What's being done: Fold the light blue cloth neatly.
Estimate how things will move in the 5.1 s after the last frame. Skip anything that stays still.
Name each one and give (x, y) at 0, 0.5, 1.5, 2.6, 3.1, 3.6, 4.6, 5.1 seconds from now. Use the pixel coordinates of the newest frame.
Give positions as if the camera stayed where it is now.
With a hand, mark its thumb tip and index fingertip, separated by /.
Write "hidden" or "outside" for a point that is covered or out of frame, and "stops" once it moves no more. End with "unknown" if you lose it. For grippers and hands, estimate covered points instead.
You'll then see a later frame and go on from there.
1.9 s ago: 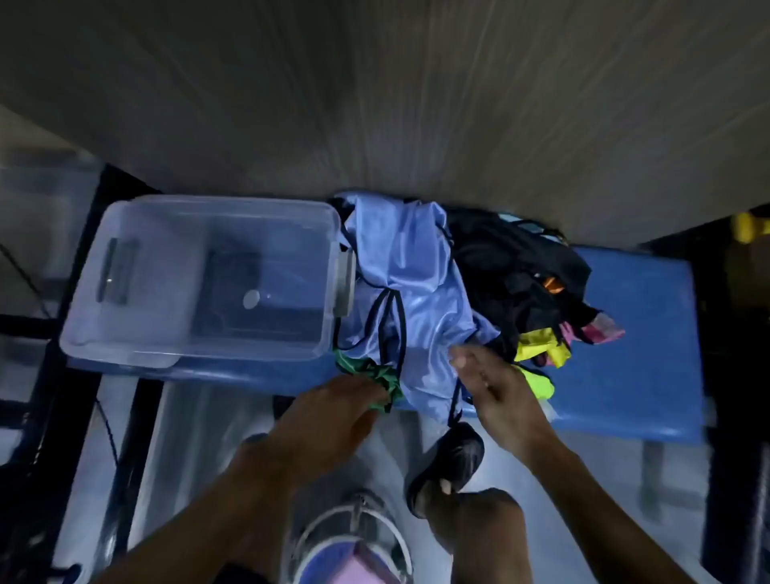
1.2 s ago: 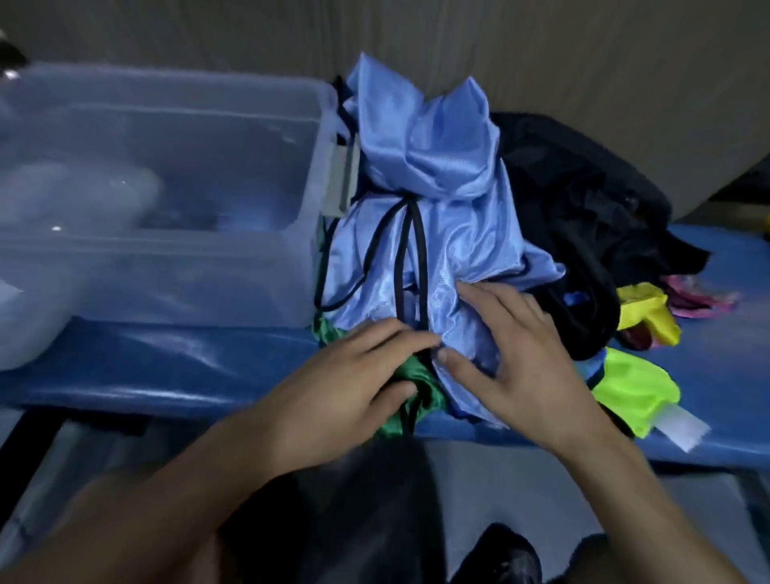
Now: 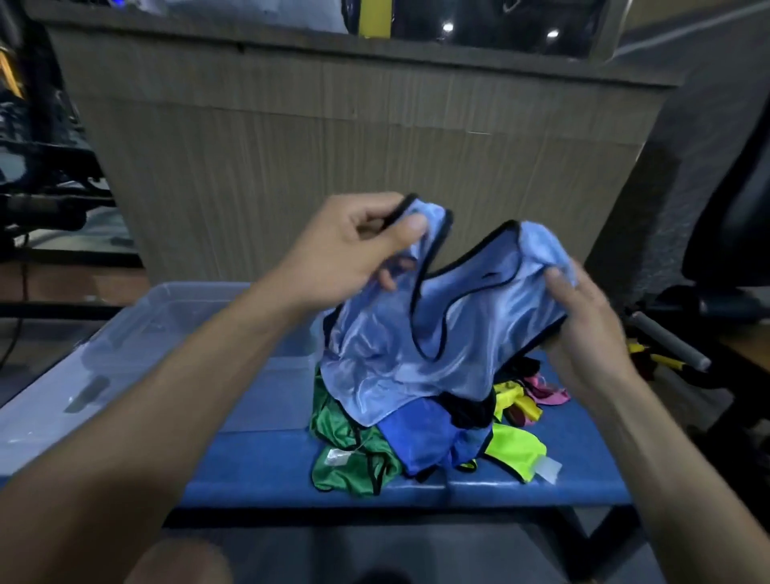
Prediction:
light blue satin vest with black trim: (439, 325) (452, 328) (426, 350) (409, 378) (431, 357) (418, 393) (407, 395) (444, 428)
left hand: (414, 219)/(420, 232) (414, 235)/(416, 197) (399, 263)/(409, 264) (380, 354)/(372, 369) (374, 349)/(371, 333) (371, 398)/(390, 355) (381, 367)/(390, 360) (436, 357)/(435, 364)
right hand: (544, 268)/(528, 247) (500, 271)/(492, 254) (483, 253)/(476, 265) (424, 354)/(423, 338) (502, 229)/(501, 238) (442, 311)/(442, 299) (397, 380)/(399, 392) (465, 358)/(486, 363)

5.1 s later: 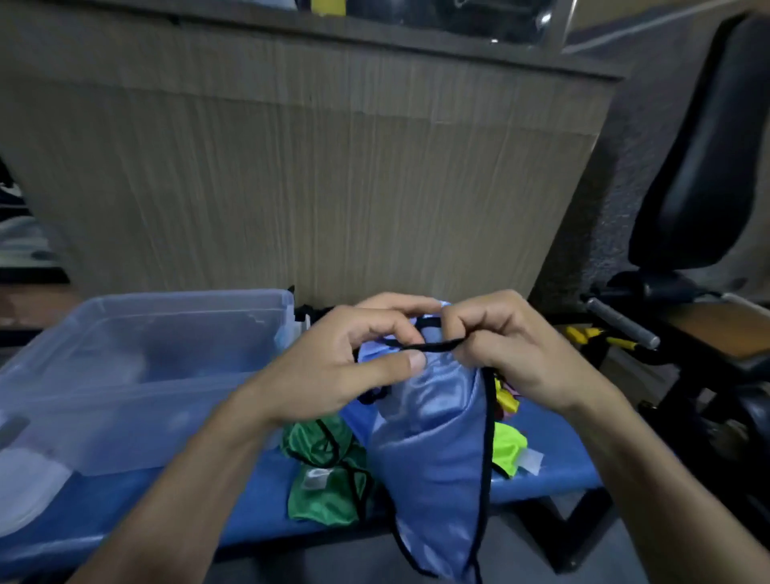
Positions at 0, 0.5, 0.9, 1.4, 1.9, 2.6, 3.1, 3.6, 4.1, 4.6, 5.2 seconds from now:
light blue satin vest with black trim: (433, 434) (438, 341) (346, 250) (358, 388) (374, 391) (351, 389) (365, 411) (386, 419) (401, 468) (374, 487) (446, 440)
left hand: (424, 357)/(423, 365) outside/(357, 9) unknown
right hand: (455, 356)/(479, 360) (464, 271)/(499, 309) (552, 180)/(580, 229) (532, 223)/(528, 241) (502, 251)/(514, 253) (519, 265)/(517, 274) (526, 279)/(529, 279) (551, 277)/(529, 291) (396, 312)/(407, 313) (385, 306)/(403, 269) (473, 266)/(450, 237)

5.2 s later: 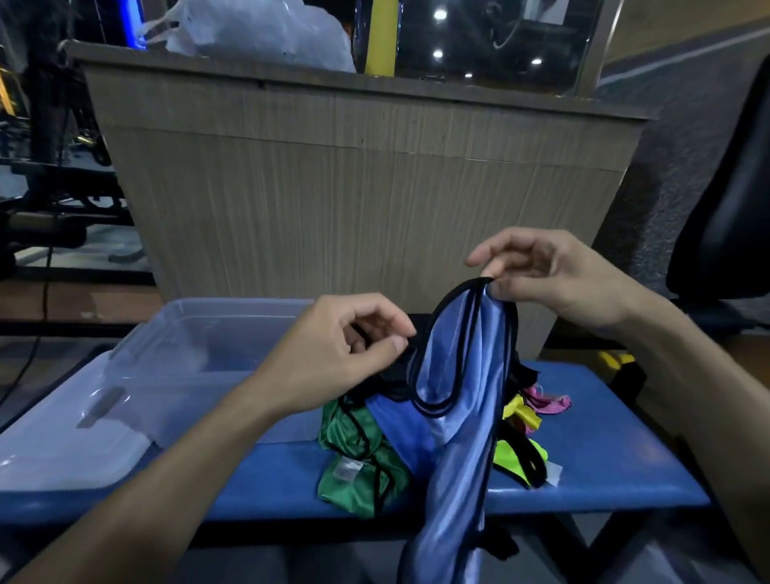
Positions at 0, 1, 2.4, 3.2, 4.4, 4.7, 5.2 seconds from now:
light blue satin vest with black trim: (463, 434) (442, 433) (424, 449) (575, 460) (461, 417) (483, 423) (458, 404)
left hand: (400, 341)/(408, 338) (420, 348)/(392, 332) (427, 289)/(423, 291) (612, 330)/(617, 318) (435, 405)/(432, 378) (467, 420)/(471, 393) (575, 475)/(582, 452)
right hand: (492, 292)/(473, 268) (516, 312)/(503, 289) (516, 345)/(508, 340) (721, 380)/(711, 369) (413, 325)/(408, 308) (525, 377)/(524, 365) (668, 515)/(678, 530)

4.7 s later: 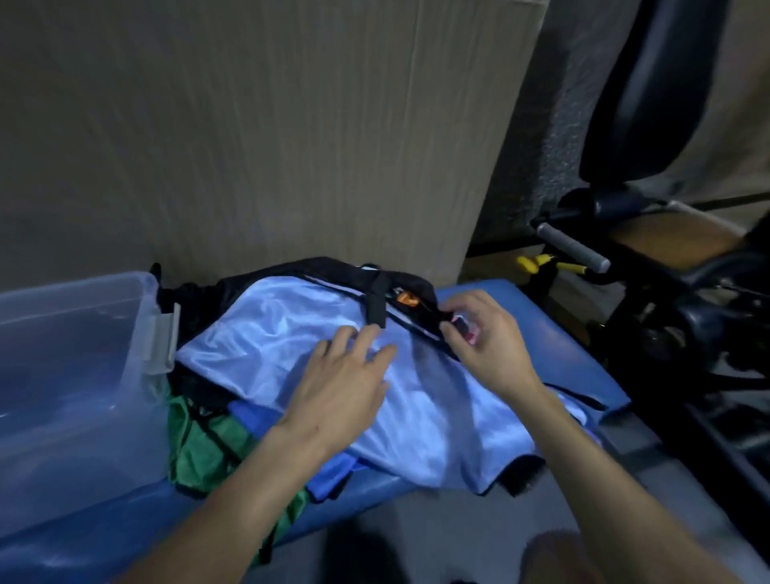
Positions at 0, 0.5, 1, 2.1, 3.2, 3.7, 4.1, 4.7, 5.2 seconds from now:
light blue satin vest with black trim: (403, 397) (370, 377) (371, 377) (393, 384) (440, 396) (412, 396) (368, 401) (366, 392) (375, 385)
left hand: (383, 398)/(384, 361) (516, 432)/(521, 400) (516, 420)/(509, 408) (503, 418)/(501, 380) (437, 370)/(445, 351) (402, 340)/(406, 309) (299, 313)/(319, 313) (306, 317)/(314, 318) (315, 301)/(307, 325)
right hand: (450, 326)/(446, 311) (610, 442)/(619, 452) (606, 455)/(621, 454) (655, 364)/(662, 380) (629, 278)/(642, 310) (510, 239)/(527, 264) (323, 293)/(337, 309) (370, 328)/(368, 313) (406, 337)/(415, 333)

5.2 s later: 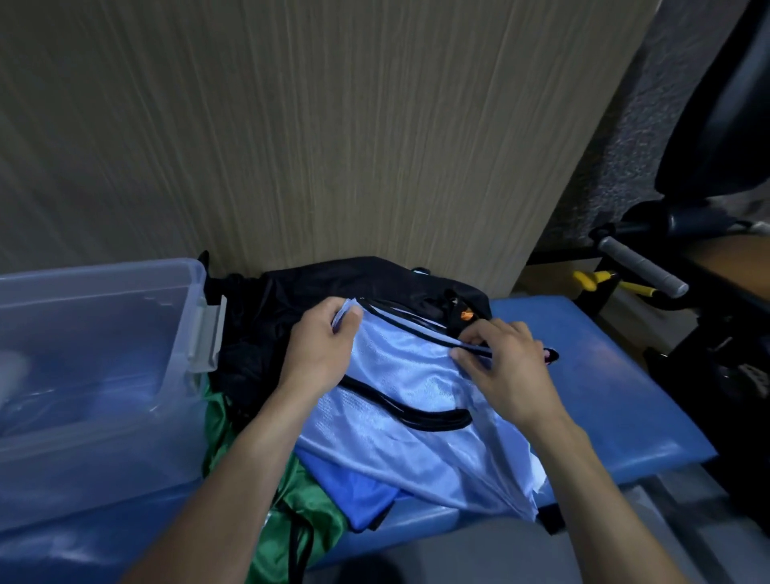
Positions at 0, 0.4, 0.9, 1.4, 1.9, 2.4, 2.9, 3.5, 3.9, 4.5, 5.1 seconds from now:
light blue satin vest with black trim: (415, 403) (421, 406) (421, 402) (415, 397) (404, 389) (419, 406) (416, 405) (419, 409) (418, 407) (435, 399) (381, 390)
left hand: (355, 305)/(345, 331) (353, 306)/(338, 331) (352, 305)/(335, 332) (348, 294)/(343, 316) (343, 294)/(336, 319) (348, 308)/(341, 313) (336, 307)/(337, 318) (413, 383)/(410, 333) (421, 384)/(412, 327) (474, 409)/(469, 343) (377, 318)/(378, 337)
right hand: (452, 352)/(462, 349) (470, 336)/(476, 344) (461, 304)/(463, 289) (442, 388)/(466, 380) (409, 527)/(394, 466) (509, 540)/(544, 504) (520, 546)/(514, 532) (495, 383)/(535, 412) (492, 376)/(525, 408) (532, 373)/(519, 364) (342, 368)/(354, 311)

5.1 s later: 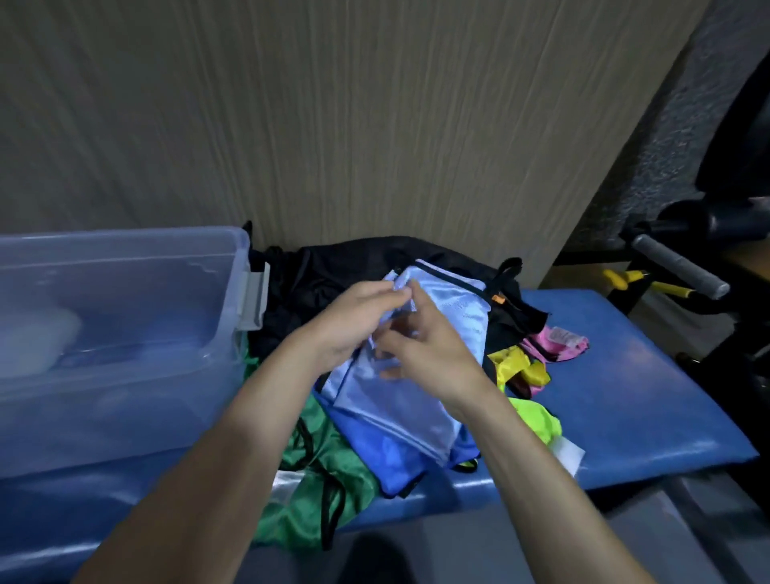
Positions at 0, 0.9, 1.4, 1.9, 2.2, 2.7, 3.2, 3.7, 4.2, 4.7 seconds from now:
light blue satin vest with black trim: (415, 361) (424, 334) (416, 346) (416, 337) (415, 333) (418, 332) (468, 476) (394, 360) stops
left hand: (414, 291)/(413, 311) (387, 381)/(390, 382) (375, 414)/(389, 382) (373, 400)/(387, 385) (372, 394)/(386, 381) (373, 400)/(383, 390) (404, 281)/(408, 282) (344, 279)/(348, 285) (415, 399)/(421, 346) (422, 403)/(424, 347)
right hand: (379, 336)/(391, 283) (407, 426)/(386, 404) (417, 453)/(432, 421) (435, 427)/(421, 417) (426, 420)/(419, 401) (435, 391)/(435, 384) (587, 251)/(595, 236) (435, 290)/(442, 280) (456, 383)/(462, 377) (419, 470)/(448, 434)

